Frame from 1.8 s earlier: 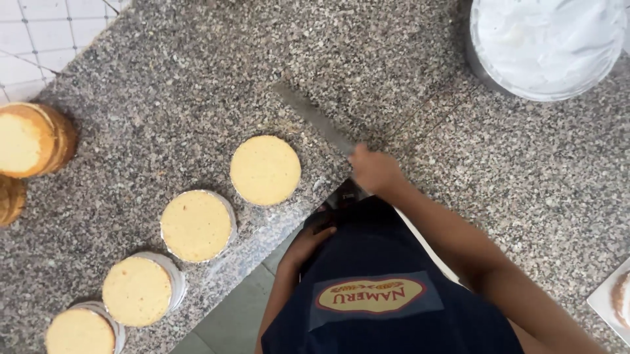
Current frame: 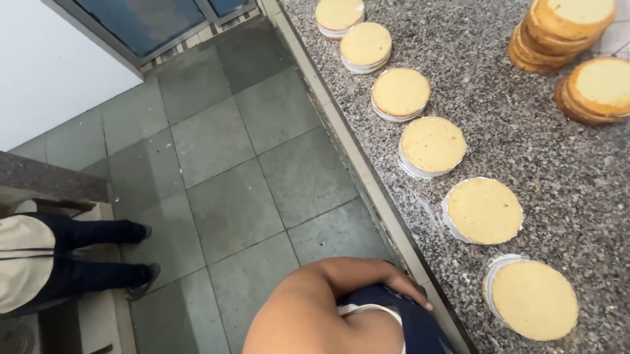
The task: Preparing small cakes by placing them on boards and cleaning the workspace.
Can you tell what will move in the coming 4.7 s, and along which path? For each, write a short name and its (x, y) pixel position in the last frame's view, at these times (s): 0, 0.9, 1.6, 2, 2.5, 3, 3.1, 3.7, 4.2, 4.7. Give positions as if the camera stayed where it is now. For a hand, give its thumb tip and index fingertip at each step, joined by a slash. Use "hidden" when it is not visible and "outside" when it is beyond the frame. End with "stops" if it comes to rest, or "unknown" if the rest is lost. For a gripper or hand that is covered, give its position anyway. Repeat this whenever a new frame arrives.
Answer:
long metal spatula with black handle: hidden hidden (407, 181) (400, 172) (444, 217) (508, 205) (519, 186) (493, 91) (420, 145) (420, 167)
dark striped cloth: hidden hidden (326, 218) (321, 224) (325, 226) (329, 220) (328, 221) (326, 228) (332, 218) (364, 219)
left hand: (429, 310)/(425, 312) (415, 270)/(414, 274) (338, 225)/(340, 221) (334, 234)/(336, 222) (335, 234)/(332, 225) (333, 231)/(335, 228) (334, 231)/(335, 229) (329, 245)/(329, 237) (331, 231)/(336, 224) (352, 229)/(365, 214)

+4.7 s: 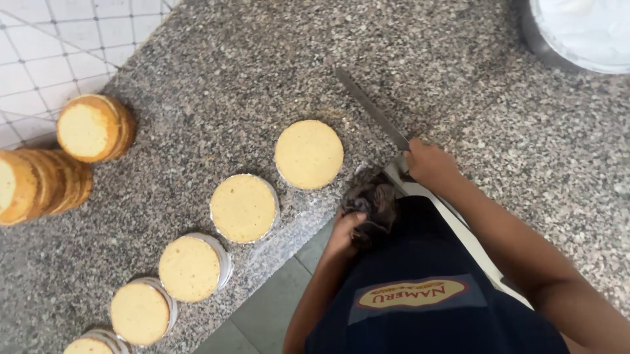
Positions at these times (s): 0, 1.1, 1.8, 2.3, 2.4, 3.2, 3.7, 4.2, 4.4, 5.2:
long metal spatula with black handle: (387, 128) (544, 195) outside outside outside outside outside outside outside outside
dark striped cloth: (370, 202) (420, 83) (468, 6) outside outside outside (449, 23) outside outside (445, 121)
metal bowl of white cream: (585, 26) (585, 26) outside outside outside outside outside (629, 40) outside outside
left hand: (364, 216)/(369, 196) (480, 85)/(453, 55) (567, 29)/outside outside outside outside (480, 19)/outside outside outside (495, 141)/(480, 119)
right hand: (407, 153)/(415, 149) (552, 249)/(542, 252) outside outside outside outside outside outside outside outside

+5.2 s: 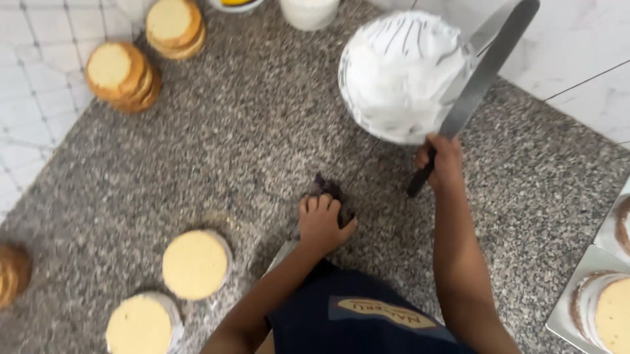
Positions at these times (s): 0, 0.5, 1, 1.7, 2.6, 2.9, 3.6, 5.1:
long metal spatula with black handle: (471, 96) (441, 192) (415, 268) (374, 274) outside outside outside outside
dark striped cloth: (330, 195) (284, 125) (376, 224) (315, 183) (317, 175) (317, 175) (317, 175) hidden
metal bowl of white cream: (408, 77) (392, 74) (392, 74) (392, 74) (392, 74) (392, 74) (392, 74) hidden
left hand: (351, 223)/(337, 204) (311, 147)/(287, 124) (373, 259)/(377, 242) (328, 198)/(314, 181) outside outside outside outside
right hand: (431, 135)/(433, 139) (414, 249)/(414, 247) (408, 319)/(418, 320) (393, 316)/(392, 319) outside outside outside outside

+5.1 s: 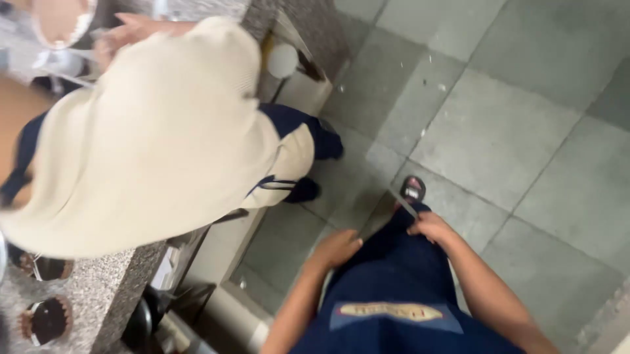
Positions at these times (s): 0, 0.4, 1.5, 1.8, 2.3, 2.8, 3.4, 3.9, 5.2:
long metal spatula with black handle: (408, 207) (413, 189) (394, 230) (391, 221) (388, 204) (389, 203) (389, 196) (385, 173) (377, 152)
stack of round gold cake boards: hidden hidden (239, 107) (240, 110) (235, 117) (235, 118) (223, 121) (237, 116) (264, 108)
left hand: (360, 245)/(356, 238) (355, 118)/(354, 122) (248, 102)/(232, 103) (245, 109)/(233, 108) (243, 130)/(231, 118) (246, 140)/(234, 120) (228, 132)/(214, 119) (231, 129)/(227, 126) (262, 120)/(261, 118)
right hand: (407, 236)/(415, 234) (411, 211)/(422, 219) (385, 243)/(401, 253) (383, 231)/(398, 241) (381, 213)/(394, 218) (381, 210)/(394, 214) (379, 203)/(392, 207) (377, 187)/(389, 192) (374, 171)/(381, 179)

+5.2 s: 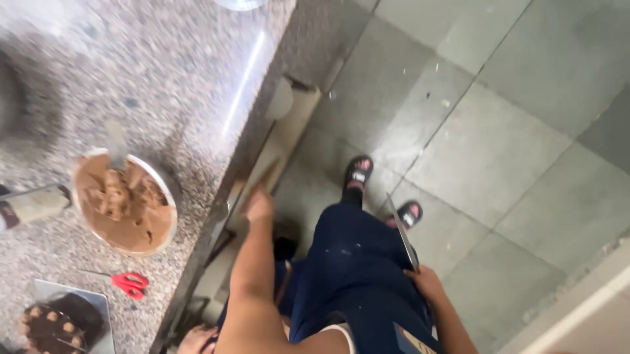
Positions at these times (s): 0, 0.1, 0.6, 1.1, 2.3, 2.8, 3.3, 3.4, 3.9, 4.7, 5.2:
long metal spatula with black handle: (405, 241) (411, 242) (591, 353) outside outside outside outside outside outside outside outside
stack of round gold cake boards: (266, 179) (300, 174) (520, 318) outside outside outside outside outside outside outside outside
left hand: (265, 194)/(262, 188) (288, 194)/(288, 184) (505, 302)/(514, 294) outside outside outside outside outside outside outside outside
right hand: (404, 270)/(410, 276) (406, 268)/(411, 276) (556, 349)/(537, 336) outside outside outside outside outside outside outside outside

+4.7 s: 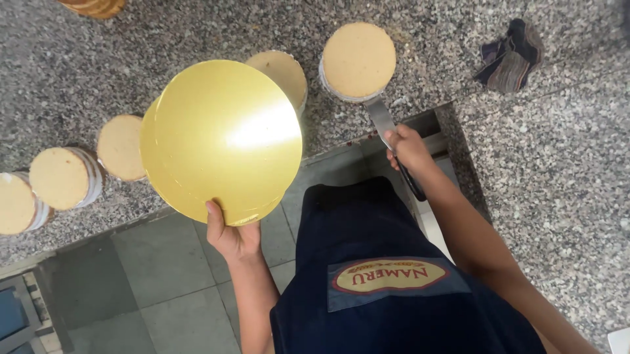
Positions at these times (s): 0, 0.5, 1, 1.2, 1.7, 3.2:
long metal spatula with black handle: (386, 130) (385, 129) (373, 159) (368, 169) (367, 175) (502, 206)
stack of round gold cake boards: (222, 143) (215, 149) (279, 125) (293, 116) (308, 114) (467, 103)
small round cream-layered sponge cake: (358, 61) (363, 60) (347, 83) (338, 95) (341, 102) (473, 83)
left hand: (206, 202)/(212, 174) (202, 199)/(205, 174) (257, 163)/(259, 145) (271, 153)/(276, 134) (282, 151)/(286, 130) (433, 116)/(437, 102)
right hand: (387, 133)/(389, 143) (390, 142)/(389, 151) (382, 177)/(385, 189) (376, 186)/(375, 195) (373, 192)/(372, 202) (494, 234)/(511, 201)

